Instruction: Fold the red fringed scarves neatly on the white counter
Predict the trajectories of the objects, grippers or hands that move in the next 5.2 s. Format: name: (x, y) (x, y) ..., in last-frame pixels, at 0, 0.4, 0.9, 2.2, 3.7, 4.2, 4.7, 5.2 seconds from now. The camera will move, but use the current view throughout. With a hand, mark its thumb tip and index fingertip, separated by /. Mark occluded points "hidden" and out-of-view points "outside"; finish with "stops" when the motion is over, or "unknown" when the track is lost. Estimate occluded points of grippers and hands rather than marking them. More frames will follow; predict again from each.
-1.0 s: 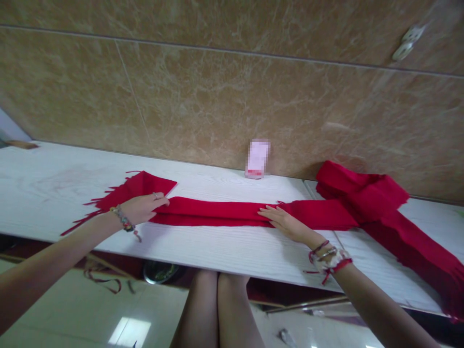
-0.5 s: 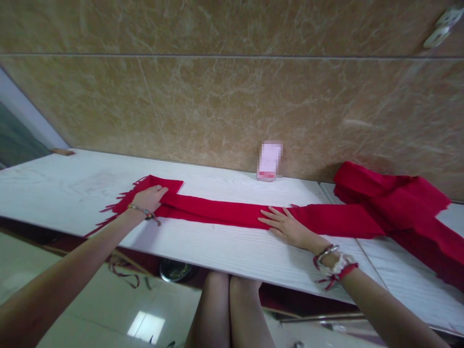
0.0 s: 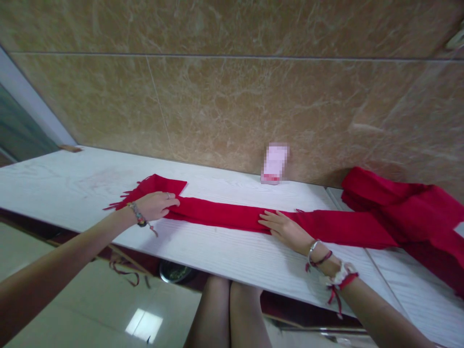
red fringed scarf: (238, 217) (238, 218) (243, 218) (242, 216) (312, 218) (284, 210) (280, 213) (277, 214)
left hand: (166, 209)/(176, 209) (196, 213)/(203, 204) (210, 221)/(217, 207) (259, 213)/(253, 209) (313, 232)/(322, 207) (257, 209)/(279, 198) (258, 220)/(285, 213) (256, 224)/(284, 219)
right hand: (271, 229)/(256, 222) (263, 232)/(252, 221) (275, 230)/(277, 214) (266, 222)/(263, 222) (377, 233)/(373, 211) (335, 216)/(326, 204) (332, 231)/(320, 211) (340, 237)/(319, 219)

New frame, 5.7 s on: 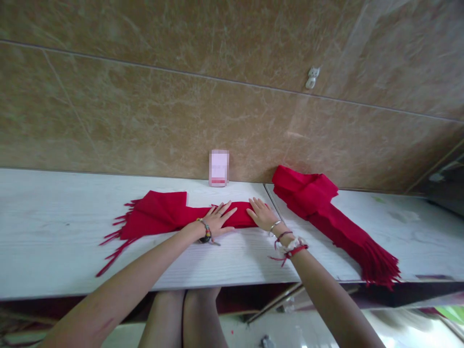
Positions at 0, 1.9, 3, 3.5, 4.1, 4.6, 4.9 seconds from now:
red fringed scarf: (214, 216) (186, 220) stops
left hand: (234, 228)/(237, 208) (101, 209)/(114, 197) unknown
right hand: (247, 211)/(245, 204) (206, 222)/(204, 213) (209, 221)/(197, 215) (201, 222)/(191, 218) (171, 224)/(171, 211) (190, 222)/(191, 208) (179, 228)/(179, 215)

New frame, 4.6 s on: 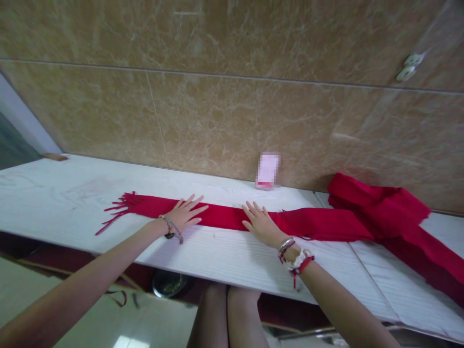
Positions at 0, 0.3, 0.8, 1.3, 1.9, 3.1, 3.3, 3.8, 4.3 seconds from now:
red fringed scarf: (238, 218) (237, 218) (240, 219) (235, 218) (237, 219) (238, 217) (239, 215) (264, 197) (323, 217)
left hand: (199, 219)/(207, 208) (202, 230)/(213, 220) (212, 235)/(222, 216) (177, 220)/(183, 204) (142, 202)/(146, 197) (240, 212)/(235, 211) (242, 210)/(236, 208) (275, 182)/(270, 185) (341, 223)/(333, 199)
right hand: (243, 223)/(242, 209) (235, 227)/(231, 214) (265, 225)/(264, 212) (239, 220)/(243, 205) (201, 222)/(199, 211) (246, 223)/(242, 222) (244, 219)/(241, 218) (283, 203)/(271, 195) (381, 215)/(367, 204)

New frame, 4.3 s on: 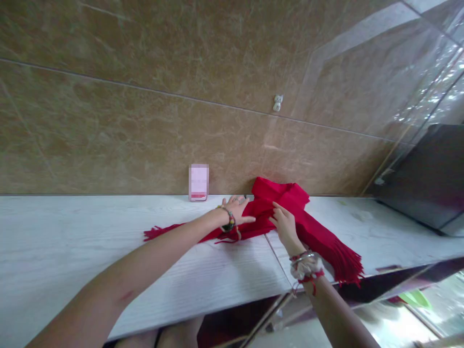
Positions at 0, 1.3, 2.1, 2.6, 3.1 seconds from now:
red fringed scarf: (243, 218) (233, 223) (217, 224) (177, 225) (166, 228)
left hand: (254, 220)/(250, 201) (216, 233)/(231, 222) (229, 235)/(235, 217) (146, 247)/(158, 228) (131, 242)/(142, 229)
right hand: (275, 208)/(270, 200) (272, 223)/(265, 216) (242, 218)/(242, 210) unknown

